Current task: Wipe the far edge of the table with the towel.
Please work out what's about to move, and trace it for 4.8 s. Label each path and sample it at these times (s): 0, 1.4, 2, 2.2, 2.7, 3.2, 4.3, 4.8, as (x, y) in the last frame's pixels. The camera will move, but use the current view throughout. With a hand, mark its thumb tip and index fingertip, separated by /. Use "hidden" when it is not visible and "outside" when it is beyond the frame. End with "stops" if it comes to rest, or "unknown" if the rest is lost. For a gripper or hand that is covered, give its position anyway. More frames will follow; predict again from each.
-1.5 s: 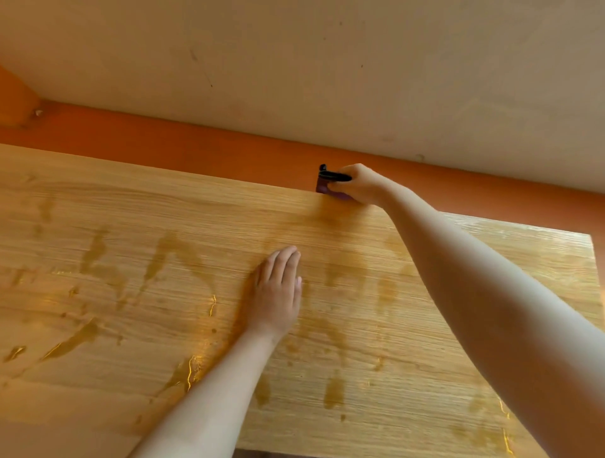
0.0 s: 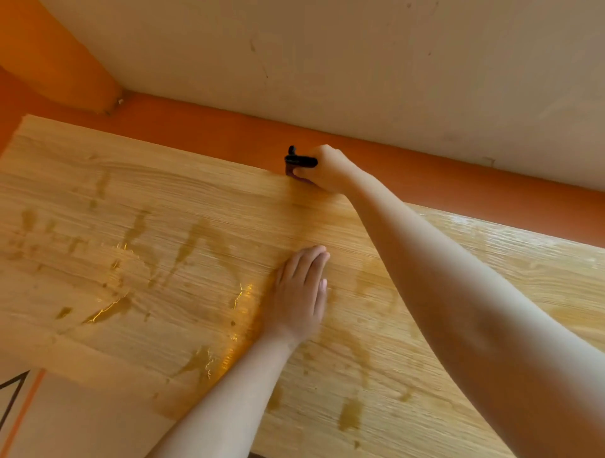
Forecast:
purple and black folded towel: (299, 164) (201, 143) (256, 156) (211, 145) (244, 152) (168, 136) (58, 110) (51, 108)
left hand: (323, 278)/(325, 256) (190, 171)/(184, 140) (189, 171)/(193, 150) (189, 169)/(192, 149) (191, 170)/(194, 149) (74, 142)/(60, 110) (41, 144)/(37, 129) (43, 145)/(37, 129)
right hand: (296, 170)/(301, 175) (193, 146)/(207, 154) (252, 160)/(258, 164) (207, 148)/(220, 155) (240, 155)/(243, 158) (164, 137)/(171, 141) (53, 113)/(63, 119) (46, 112)/(59, 120)

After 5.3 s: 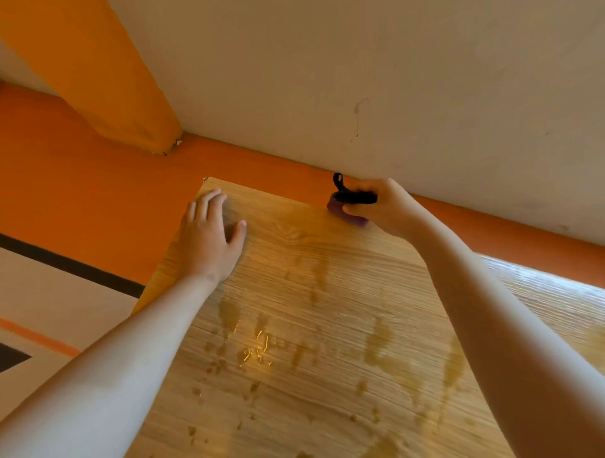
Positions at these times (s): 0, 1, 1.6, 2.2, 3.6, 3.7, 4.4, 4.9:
purple and black folded towel: (350, 202) (226, 186) (170, 236) (196, 209) (106, 351) (96, 365) outside (137, 361)
left hand: (243, 219)/(225, 198) (148, 388)/(112, 369) (145, 388)/(108, 367) (143, 388)/(130, 359) outside/(128, 457) outside outside outside
right hand: (343, 209)/(337, 201) (225, 182)/(224, 181) (162, 239)/(176, 243) (195, 214)/(205, 204) (100, 361)/(112, 357) (95, 374)/(100, 362) outside/(57, 457) (135, 368)/(131, 363)

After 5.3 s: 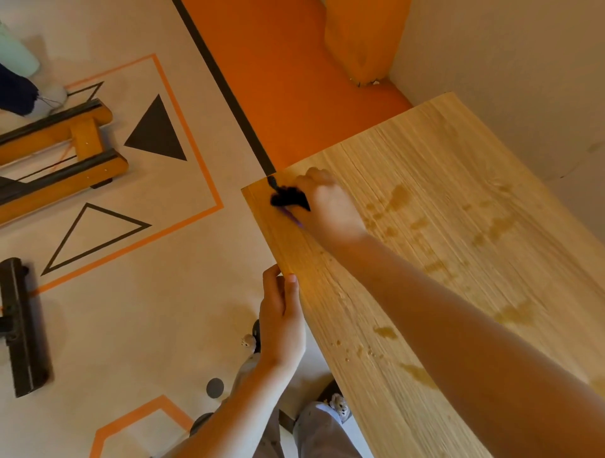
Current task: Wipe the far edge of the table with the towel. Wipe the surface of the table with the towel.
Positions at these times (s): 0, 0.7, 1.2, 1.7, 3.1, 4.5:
purple and black folded towel: (289, 200) (336, 179) (468, 121) (459, 107) (557, 233) (505, 221)
left hand: (294, 275)/(295, 269) (291, 174)/(286, 171) (289, 178)/(284, 176) (291, 179)/(284, 174) (296, 179)/(283, 178) (298, 177)/(283, 177)
right hand: (287, 204)/(291, 199) (337, 180)/(339, 170) (467, 122)/(472, 121) (464, 108)/(473, 108) (551, 229)/(561, 236) (501, 217)/(508, 223)

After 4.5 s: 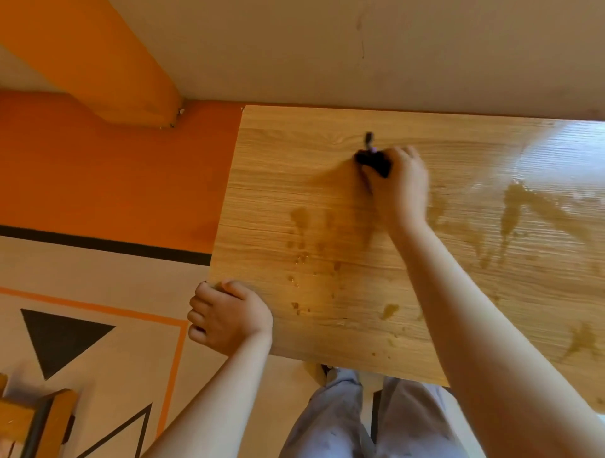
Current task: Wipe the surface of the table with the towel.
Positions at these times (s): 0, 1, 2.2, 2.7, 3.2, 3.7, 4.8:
purple and black folded towel: (372, 162) (421, 222) (290, 233) (394, 291) (261, 281) (385, 330) (425, 376)
left hand: (224, 286)/(212, 289) (224, 287)/(210, 288) (226, 287)/(212, 290) (223, 285)/(213, 290) (231, 300)/(203, 285) (228, 299)/(204, 283) (225, 300)/(200, 283)
right hand: (368, 163)/(375, 160) (418, 219)/(427, 220) (287, 234)/(302, 234) (387, 290)/(408, 298) (260, 286)/(279, 273) (378, 328)/(398, 337) (418, 377)/(436, 382)

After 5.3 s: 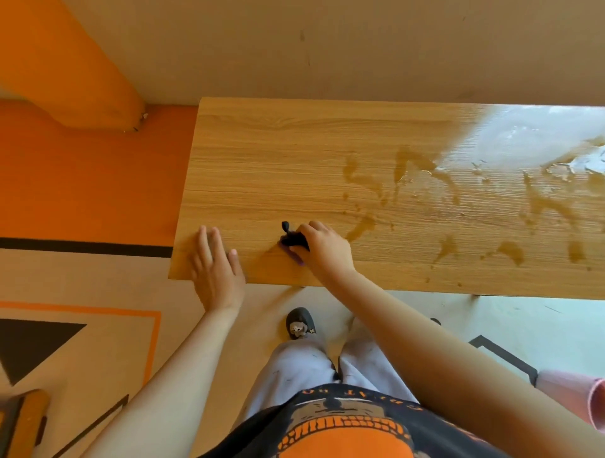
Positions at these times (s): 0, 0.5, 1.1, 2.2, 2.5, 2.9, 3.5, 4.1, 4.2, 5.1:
purple and black folded towel: (294, 241) (335, 277) (336, 258) (341, 216) (350, 218) (351, 225) (340, 274) (349, 234) (348, 231) (337, 125)
left hand: (229, 251)/(211, 232) (284, 238)/(263, 223) (281, 238)/(264, 222) (332, 236)/(307, 209) (353, 226)/(342, 195) (351, 227)/(348, 219) (283, 252)/(270, 240) (290, 208)/(271, 194) stops
right hand: (296, 244)/(300, 232) (335, 286)/(340, 272) (335, 263)/(330, 247) (342, 219)/(340, 208) (353, 223)/(343, 213) (353, 230)/(334, 207) (337, 281)/(330, 265) (351, 238)/(342, 224) (351, 234)/(343, 223) (335, 125)/(330, 120)

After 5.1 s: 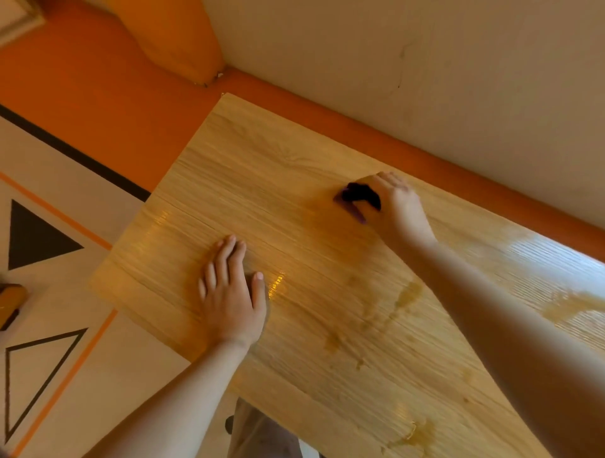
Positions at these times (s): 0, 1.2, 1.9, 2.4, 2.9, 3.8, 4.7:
purple and black folded towel: (357, 197) (384, 174) (414, 236) (526, 322) (350, 263) (426, 335) (442, 401)
right hand: (354, 197)/(353, 186) (385, 179)/(392, 173) (412, 241)/(425, 234) (522, 326)/(540, 328) (349, 263)/(362, 260) (419, 337)/(432, 336) (438, 398)/(452, 399)

